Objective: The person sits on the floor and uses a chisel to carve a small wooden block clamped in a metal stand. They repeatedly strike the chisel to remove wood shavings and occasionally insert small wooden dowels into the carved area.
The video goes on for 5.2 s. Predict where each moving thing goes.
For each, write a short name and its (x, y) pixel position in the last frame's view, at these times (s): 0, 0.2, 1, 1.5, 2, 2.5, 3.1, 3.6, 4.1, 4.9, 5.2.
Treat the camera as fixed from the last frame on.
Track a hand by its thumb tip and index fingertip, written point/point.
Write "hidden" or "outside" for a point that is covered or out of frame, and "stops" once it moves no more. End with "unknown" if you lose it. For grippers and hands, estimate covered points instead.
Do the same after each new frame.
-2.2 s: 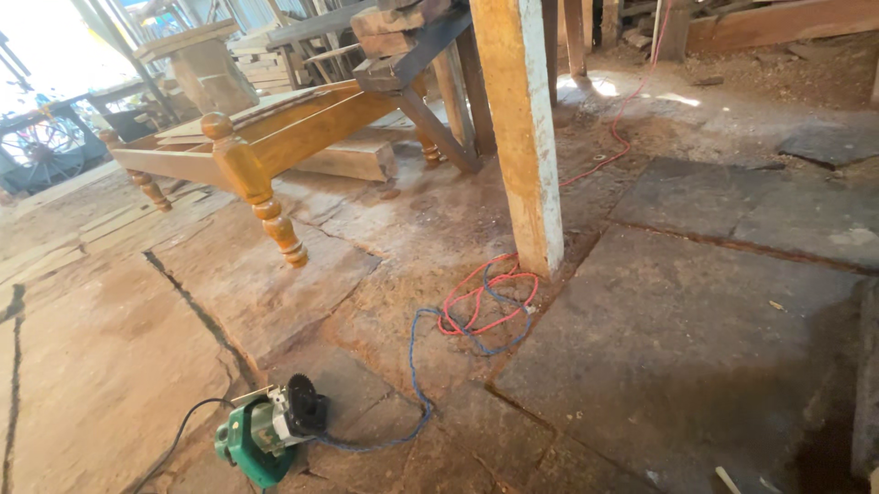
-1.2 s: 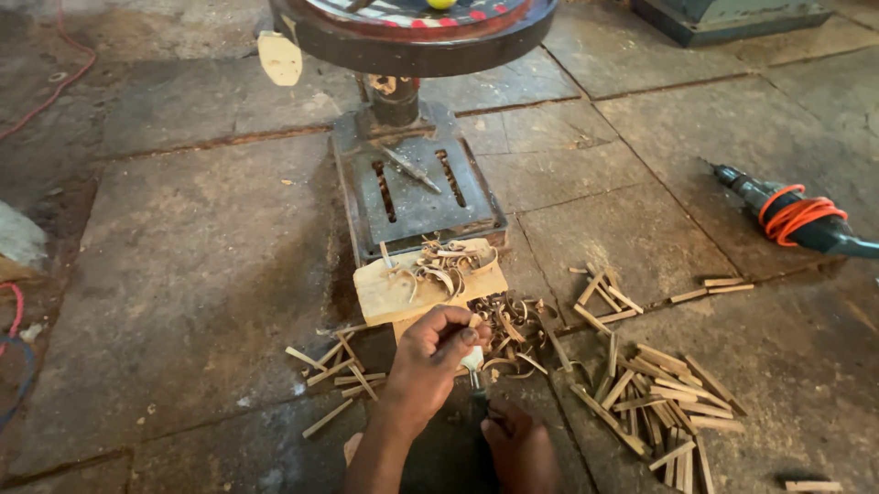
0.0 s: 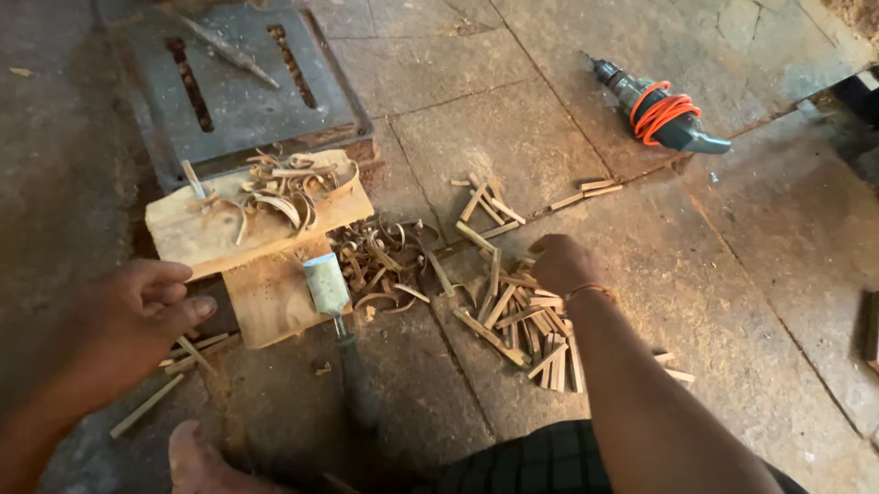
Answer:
wide chisel with dark green handle: (343, 339) (343, 339) (343, 339) (343, 339) (343, 339) (338, 337) (348, 347) (327, 390) (323, 388) (313, 396) (304, 378)
small square wooden stick: hidden hidden (439, 236) (341, 308) (235, 271) (253, 277) (241, 282) (247, 288) stops
left hand: (209, 305)/(179, 276) (196, 319)/(168, 287) (307, 341)/(307, 300) (325, 339)/(327, 291) (235, 296)/(225, 285) (263, 318)/(249, 303) (245, 329)/(259, 294) (234, 330)/(263, 293) (223, 339)/(260, 294) (374, 356)/(368, 359) (360, 317)/(345, 344)
right hand: (537, 265)/(534, 250) (527, 264)/(531, 253) (448, 218)/(436, 225) (351, 322)/(335, 310) (353, 344)/(356, 326) (340, 386)/(359, 345) (358, 426)/(367, 359) (335, 445)/(348, 390) (332, 442)/(343, 384) (328, 451)/(339, 426) (308, 436)/(321, 411)

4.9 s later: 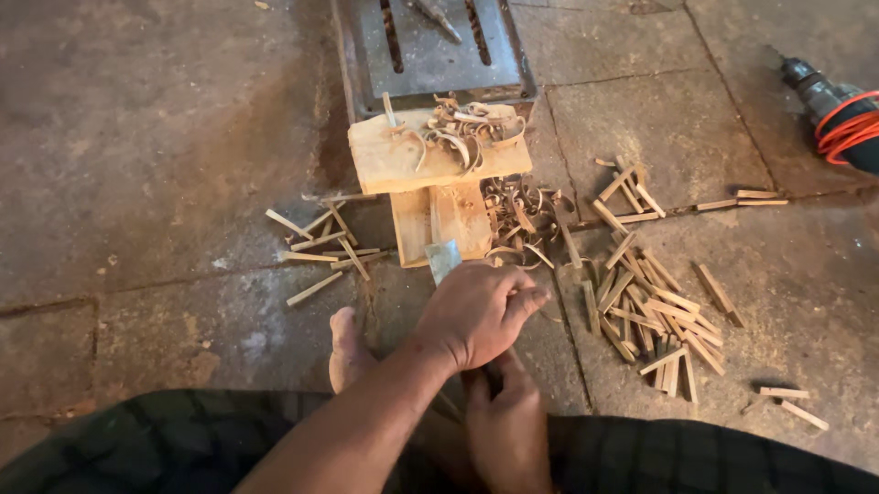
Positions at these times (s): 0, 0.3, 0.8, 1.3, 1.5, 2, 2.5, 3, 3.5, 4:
wide chisel with dark green handle: (470, 318) (458, 282) (479, 270) (519, 287) (508, 281) (478, 325) (479, 331) (477, 337) (457, 307) (456, 256)
small square wooden stick: (433, 217) (433, 217) (442, 213) (452, 209) (431, 204) (423, 213) (422, 213) (425, 214) (427, 215) hidden
left hand: (546, 295)/(530, 299) (531, 260)/(505, 282) (528, 210)/(509, 216) (455, 222)/(427, 220) (445, 220)/(428, 221) (434, 219)/(419, 226) (435, 220)/(423, 230) (476, 204)/(472, 218) (538, 269)/(505, 295) (523, 217)/(502, 227)
right hand: (474, 368)/(481, 352) (463, 349)/(471, 333) (470, 290)/(472, 287) (511, 314)/(512, 286) (505, 319)/(506, 286) (489, 353)/(494, 321) (489, 352)/(493, 322) (486, 358)/(490, 324) (475, 362)/(477, 346) (455, 288)/(459, 270)

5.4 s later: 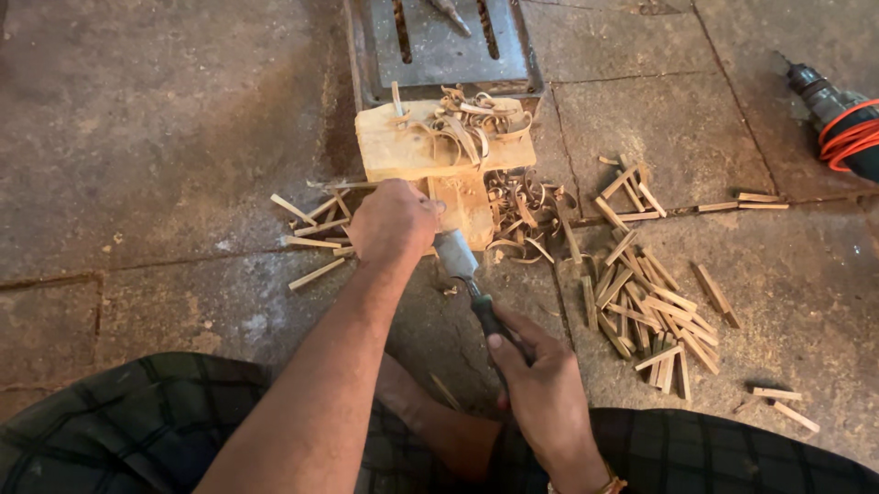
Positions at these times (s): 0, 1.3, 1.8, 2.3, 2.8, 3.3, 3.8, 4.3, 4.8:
wide chisel with dark green handle: (481, 302) (480, 303) (479, 304) (471, 309) (470, 302) (470, 285) (463, 263) (505, 271) (496, 280)
left hand: (443, 207)/(426, 211) (443, 209)/(425, 212) (443, 209)/(427, 210) (511, 224)/(496, 231) (548, 280)/(508, 296) (533, 263)/(498, 290) (506, 214)/(489, 226) (456, 219)/(431, 218) (437, 223)/(419, 227)
right hand: (490, 337)/(497, 311) (494, 341)/(497, 310) (494, 344)/(495, 313) (476, 348)/(482, 321) (483, 352)/(485, 346) (469, 333)/(471, 323) (477, 275)/(463, 271) (514, 304)/(513, 280) (501, 312)/(503, 285)

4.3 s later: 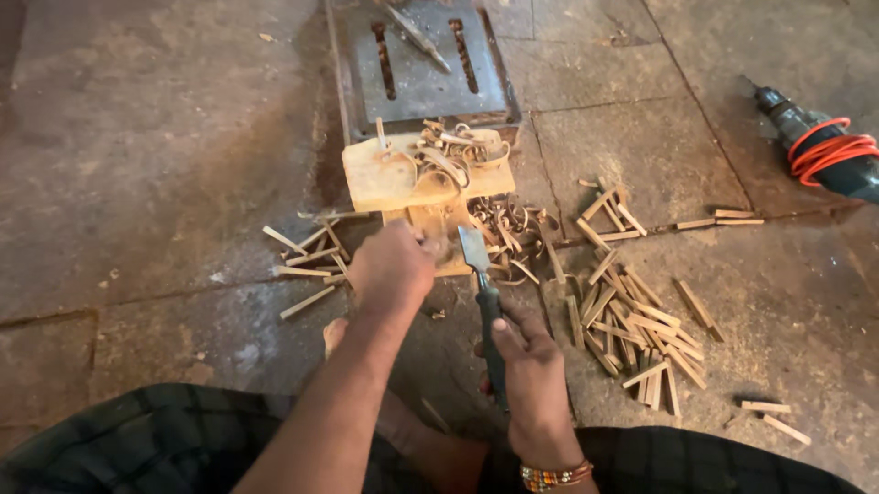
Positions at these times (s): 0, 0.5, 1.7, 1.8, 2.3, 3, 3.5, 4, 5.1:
wide chisel with dark green handle: (488, 294) (479, 303) (456, 329) (458, 342) (446, 323) (443, 273) (447, 271) (451, 278) (484, 287)
left hand: (440, 245)/(417, 245) (422, 250)/(406, 254) (438, 223)/(432, 226) (499, 262)/(488, 273) (512, 274)/(489, 297) (474, 215)/(466, 227) (428, 266)/(396, 237) (415, 258)/(388, 232) (430, 260)/(395, 232)
right hand: (497, 325)/(496, 302) (484, 334)/(487, 308) (464, 362)/(469, 334) (464, 370)/(469, 350) (450, 369)/(456, 356) (435, 298)/(439, 285) (453, 302)/(457, 277) (462, 315)/(471, 282) (491, 321)/(494, 296)

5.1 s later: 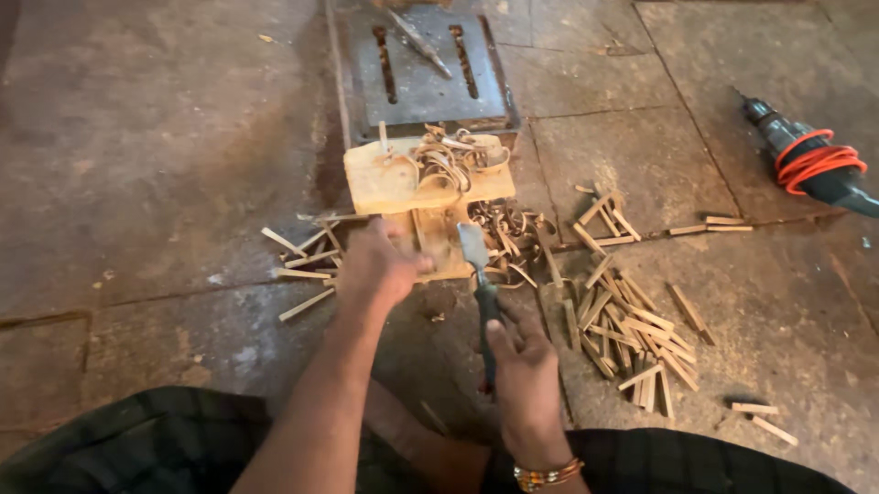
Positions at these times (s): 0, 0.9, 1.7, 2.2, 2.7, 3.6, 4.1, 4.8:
wide chisel with dark green handle: (485, 291) (466, 328) (462, 327) (459, 329) (448, 304) (474, 310) (467, 328) (455, 331)
left hand: (430, 264)/(396, 236) (421, 237)/(408, 242) (422, 237)/(410, 240) (434, 275)/(391, 269) (426, 247)/(397, 255) (427, 239)/(411, 243) (423, 241)/(406, 242) (434, 277)/(393, 274)
right hand: (492, 324)/(493, 299) (476, 370)/(478, 335) (477, 366)/(480, 334) (469, 372)/(473, 340) (449, 336)/(458, 307) (479, 342)/(480, 314) (474, 363)/(482, 331) (463, 367)/(468, 337)

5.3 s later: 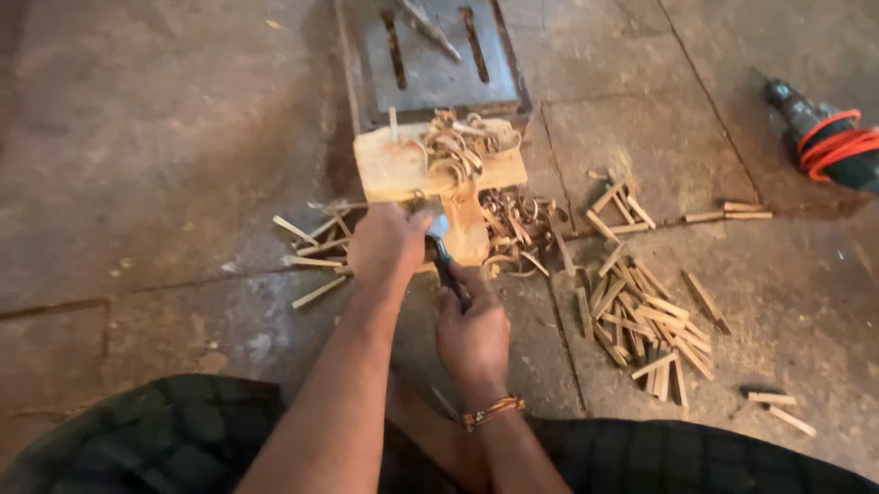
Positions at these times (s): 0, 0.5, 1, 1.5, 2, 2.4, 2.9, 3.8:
wide chisel with dark green handle: (442, 261) (488, 295) (481, 312) (472, 314) (446, 262) (471, 266) (489, 303) (466, 316)
left hand: (430, 212)/(403, 219) (440, 230)/(425, 230) (434, 226)/(422, 231) (438, 245)/(409, 255) (434, 221)/(401, 231) (434, 222)/(410, 227) (439, 229)/(421, 235) (444, 261)/(406, 276)
right hand: (446, 288)/(455, 265) (491, 325)/(496, 298) (487, 347)/(494, 319) (479, 353)/(483, 321) (451, 291)/(457, 270) (480, 300)/(482, 273) (493, 331)/(496, 299) (472, 354)/(481, 325)

